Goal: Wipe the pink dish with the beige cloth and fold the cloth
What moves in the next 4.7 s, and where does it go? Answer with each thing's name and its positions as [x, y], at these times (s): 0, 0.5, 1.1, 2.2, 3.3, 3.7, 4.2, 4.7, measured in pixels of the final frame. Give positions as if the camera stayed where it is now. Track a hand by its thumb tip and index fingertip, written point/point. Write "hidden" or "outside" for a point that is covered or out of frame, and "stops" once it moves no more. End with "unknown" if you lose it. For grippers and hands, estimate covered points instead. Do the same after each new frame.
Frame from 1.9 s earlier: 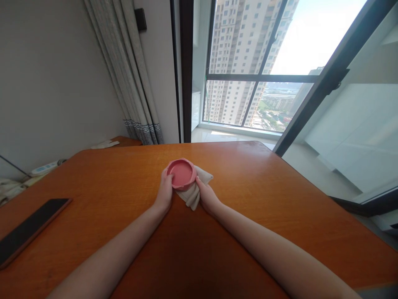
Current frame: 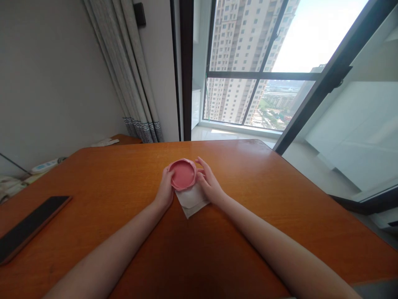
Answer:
pink dish: [183, 175] [238, 160] [244, 164] stops
beige cloth: [193, 198] [193, 198] [193, 198] [194, 190] [190, 180] stops
left hand: [175, 169]/[176, 164] [200, 212]/[207, 194] [200, 209]/[209, 197] [198, 206]/[197, 205] [166, 173]/[164, 170] [176, 175]/[176, 177] [178, 178]/[181, 176] [168, 173]/[166, 176]
right hand: [197, 175]/[199, 159] [249, 160]/[247, 153] [256, 161]/[253, 158] [216, 169]/[209, 166] [212, 175]/[209, 172] [208, 178]/[207, 170] [202, 177]/[206, 173] [206, 177]/[212, 169]

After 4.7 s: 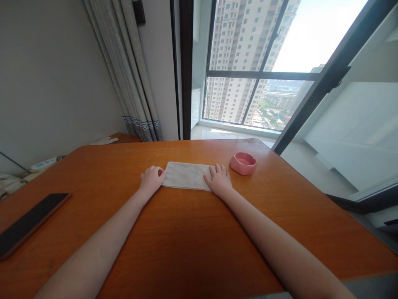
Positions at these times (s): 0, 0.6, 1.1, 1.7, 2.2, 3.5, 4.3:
beige cloth: [188, 176] [178, 174] [187, 176] [195, 181] [259, 193] [266, 196] [266, 196]
left hand: [166, 172]/[164, 174] [155, 166]/[153, 166] [189, 185]/[198, 181] [186, 180]/[191, 177] [188, 183]/[192, 184] [187, 196]/[196, 190] [187, 196]/[197, 190]
right hand: [204, 175]/[211, 167] [197, 182]/[196, 174] [203, 175]/[199, 169] [195, 185]/[201, 184] [272, 198]/[257, 187] [185, 193]/[172, 183] [186, 193]/[173, 182]

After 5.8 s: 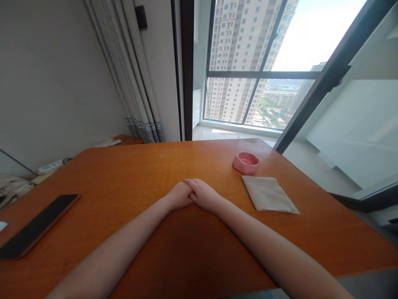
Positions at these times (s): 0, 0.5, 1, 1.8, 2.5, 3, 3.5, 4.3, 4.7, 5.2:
pink dish: [246, 163] [246, 163] [242, 160] [151, 165] [137, 168] stops
beige cloth: [269, 194] [269, 194] [269, 194] [269, 194] [233, 198] [205, 201] [182, 204] [110, 207] stops
left hand: [194, 196]/[201, 191] [198, 192]/[200, 191] [198, 192]/[200, 191] [158, 177]/[152, 174] [146, 177]/[141, 174] [145, 176]/[142, 168] [198, 210]/[205, 193] [130, 205]/[137, 194] [201, 201]/[206, 195] [206, 203]/[210, 198]
right hand: [192, 193]/[182, 182] [238, 163]/[246, 152] [238, 166]/[238, 162] [210, 177]/[203, 169] unknown

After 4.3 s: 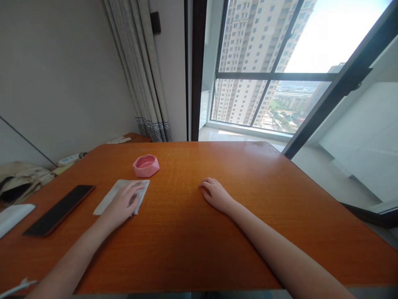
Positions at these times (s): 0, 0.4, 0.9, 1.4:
left hand: [139, 198]/[146, 188] [205, 199]/[210, 193] [209, 202]/[214, 197] [210, 202]/[215, 196]

